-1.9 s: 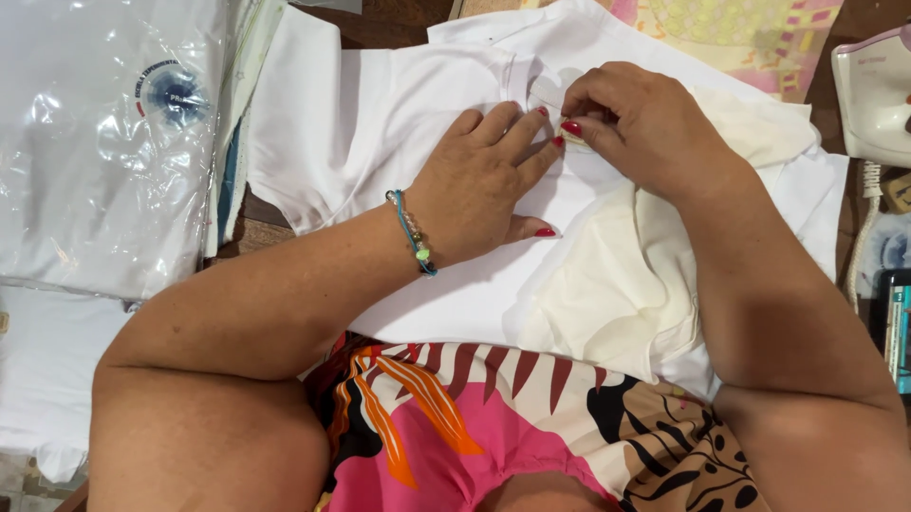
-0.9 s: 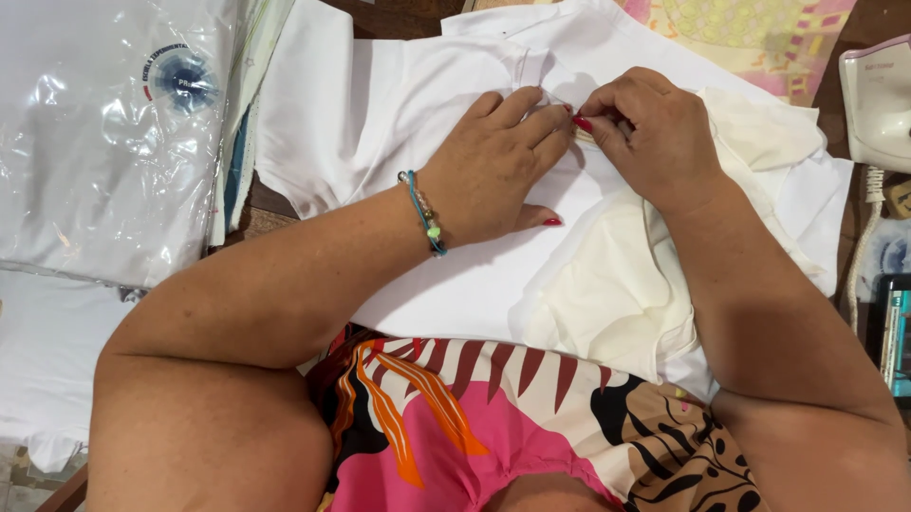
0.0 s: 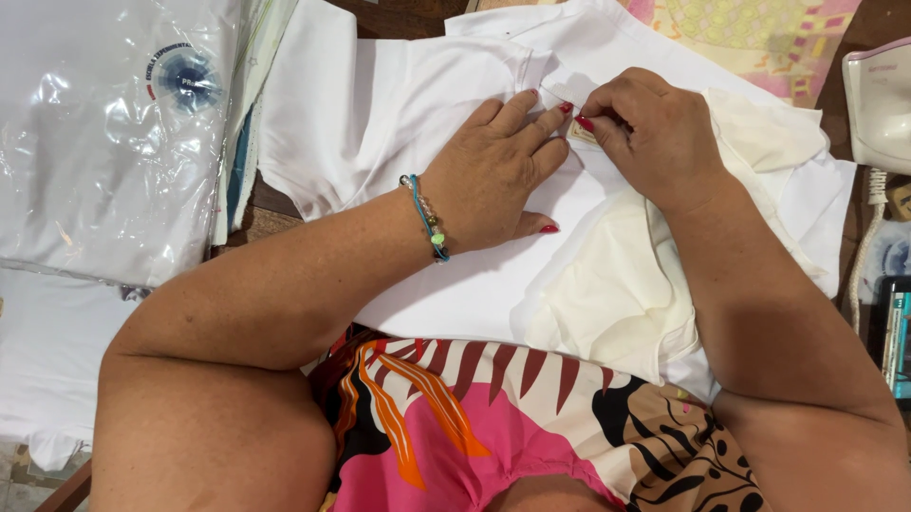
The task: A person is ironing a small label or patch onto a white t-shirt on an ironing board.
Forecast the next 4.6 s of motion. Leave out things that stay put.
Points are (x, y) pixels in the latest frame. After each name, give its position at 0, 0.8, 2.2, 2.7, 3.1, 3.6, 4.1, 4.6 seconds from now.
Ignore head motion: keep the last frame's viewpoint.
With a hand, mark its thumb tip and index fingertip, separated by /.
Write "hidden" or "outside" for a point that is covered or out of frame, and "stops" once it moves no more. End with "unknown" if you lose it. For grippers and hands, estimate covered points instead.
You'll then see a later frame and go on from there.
small beige label: (582, 132) (583, 132) (587, 129) (584, 129) (589, 133) (596, 130) (602, 139) (602, 139)
cream pressing cloth: (635, 265) (635, 265) (635, 265) (635, 265) (635, 265) (635, 265) (652, 254) (666, 244)
left hand: (548, 228)/(557, 144) (546, 229)/(557, 144) (550, 212)/(559, 118) (545, 212)/(555, 125) (547, 213)/(567, 124) (570, 217)/(577, 120) (588, 220)/(584, 122) (590, 218)/(597, 124)
right hand: (593, 114)/(593, 114) (598, 114)/(594, 116) (593, 121)/(577, 100) (591, 120)/(588, 111) (595, 120)/(592, 118) (615, 134)/(615, 129) (692, 46)/(707, 53) (741, 70)/(800, 21)

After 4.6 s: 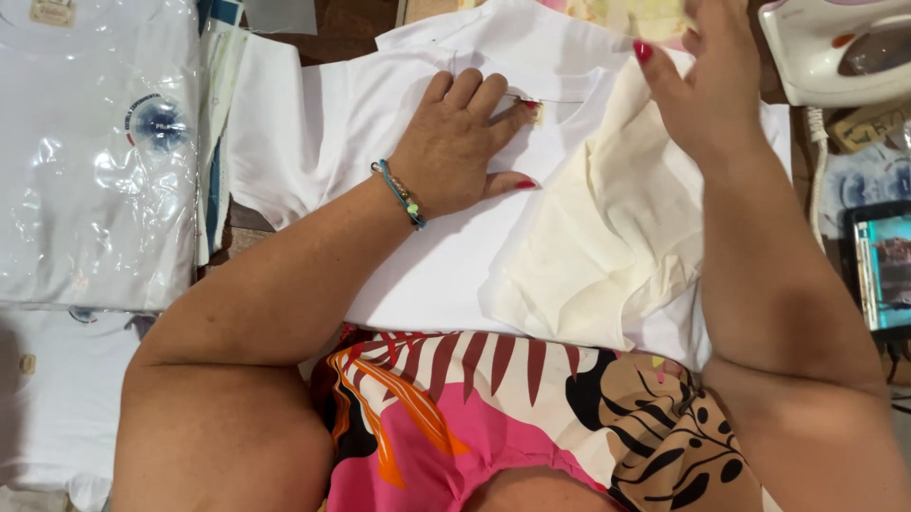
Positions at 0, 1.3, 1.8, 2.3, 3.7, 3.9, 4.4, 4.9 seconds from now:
cream pressing cloth: (615, 206) (628, 202) (594, 263) (560, 215) (555, 203) stops
left hand: (538, 192)/(531, 105) outside (615, 242)/(583, 100) (427, 170)/(450, 110) (381, 156)/(421, 100) (401, 115)/(422, 58) (524, 182)/(520, 111) (518, 185)/(522, 107)
right hand: (653, 36)/outside (769, 221)/(757, 205) (586, 138)/(577, 125) (538, 110)/(547, 99) (536, 99)/(518, 93) (537, 98)/(526, 93) (540, 85)/(542, 80) (535, 71)/(531, 62)

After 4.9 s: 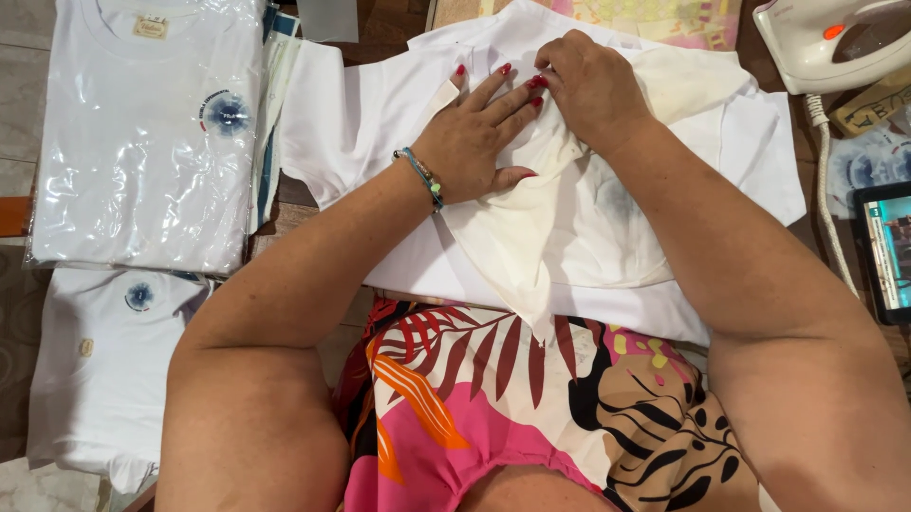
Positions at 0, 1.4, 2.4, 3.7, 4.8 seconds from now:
white and lilac iron: (838, 41) hidden (633, 135) (611, 150) (611, 151)
left hand: (533, 171)/(536, 101) (554, 177)/(555, 108) (507, 135)/(509, 120) (460, 67)/(453, 54) (456, 65)/(453, 57)

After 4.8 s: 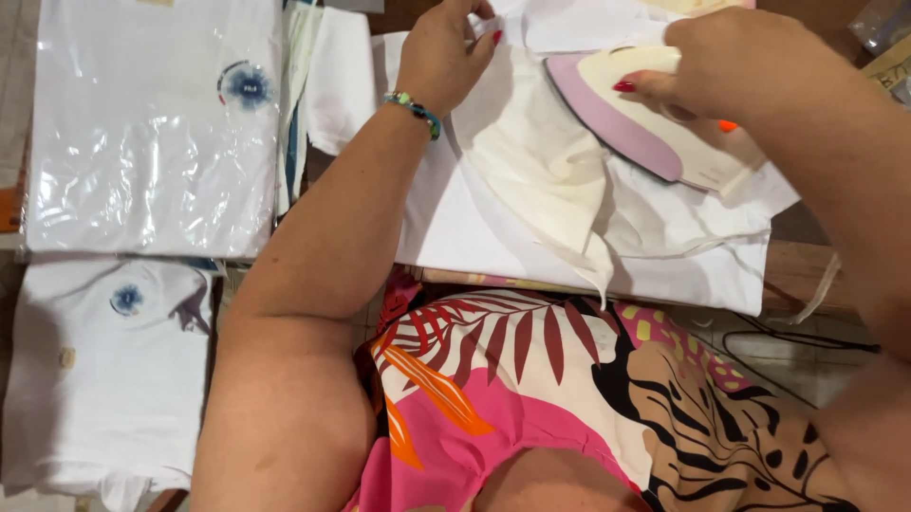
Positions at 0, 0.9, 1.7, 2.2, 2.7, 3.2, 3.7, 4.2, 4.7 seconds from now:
white and lilac iron: (662, 114) (662, 120) (654, 116) (656, 118) (655, 115) (659, 116) (666, 117) (679, 120) (679, 120)
right hand: (624, 78)/(688, 78) (625, 78)/(691, 84) (626, 80)/(690, 82) (622, 86)/(692, 88) (620, 78)/(691, 82) (626, 79)/(691, 84) (636, 80)/(699, 83) (647, 87)/(712, 88) (650, 87)/(718, 89)

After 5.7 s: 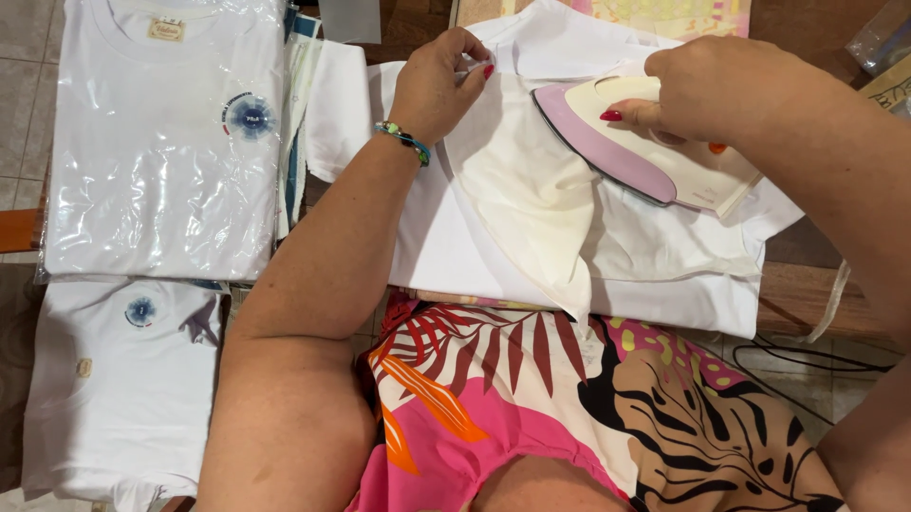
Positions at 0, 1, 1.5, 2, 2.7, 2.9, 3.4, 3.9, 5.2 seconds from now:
right hand: (613, 106)/(680, 107) (615, 109)/(681, 113) (614, 107)/(679, 111) (616, 110)/(683, 126) (626, 110)/(692, 120) (622, 107)/(687, 115) (616, 108)/(682, 122) stops

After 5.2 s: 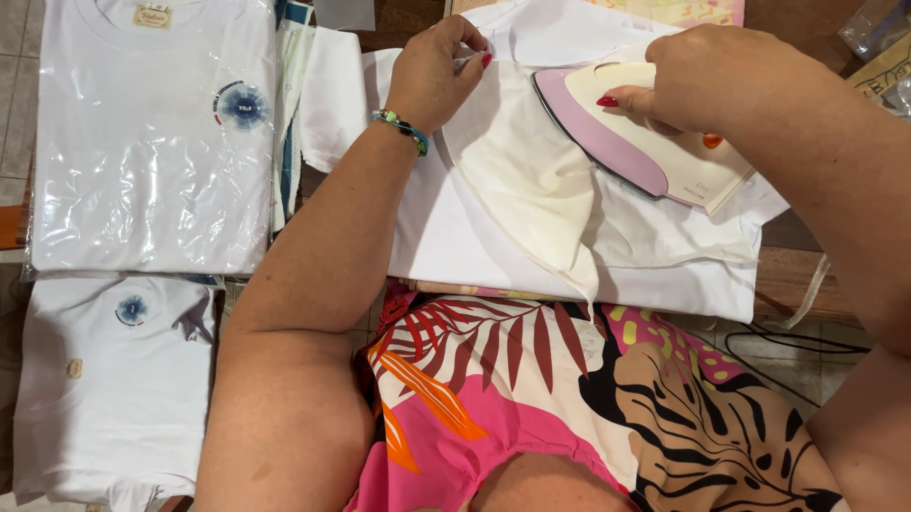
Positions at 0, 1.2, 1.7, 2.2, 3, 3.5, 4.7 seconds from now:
cream pressing cloth: (582, 175) (582, 175) (582, 175) (582, 175) (582, 175) (582, 175) (604, 186)
white and lilac iron: (643, 129) (644, 130) (643, 129) (643, 129) (643, 130) (724, 143) (772, 79)
left hand: (479, 61)/(480, 56) (479, 62)/(479, 54) (479, 62)/(479, 54) (479, 60)/(478, 54) (479, 61)/(479, 55) (496, 84)/(489, 56) (553, 93)/(549, 64)
right hand: (608, 97)/(678, 111) (608, 96)/(677, 115) (607, 97)/(675, 114) (608, 98)/(676, 114) (609, 97)/(676, 107) (700, 111)/(783, 125) (791, 58)/(797, 83)

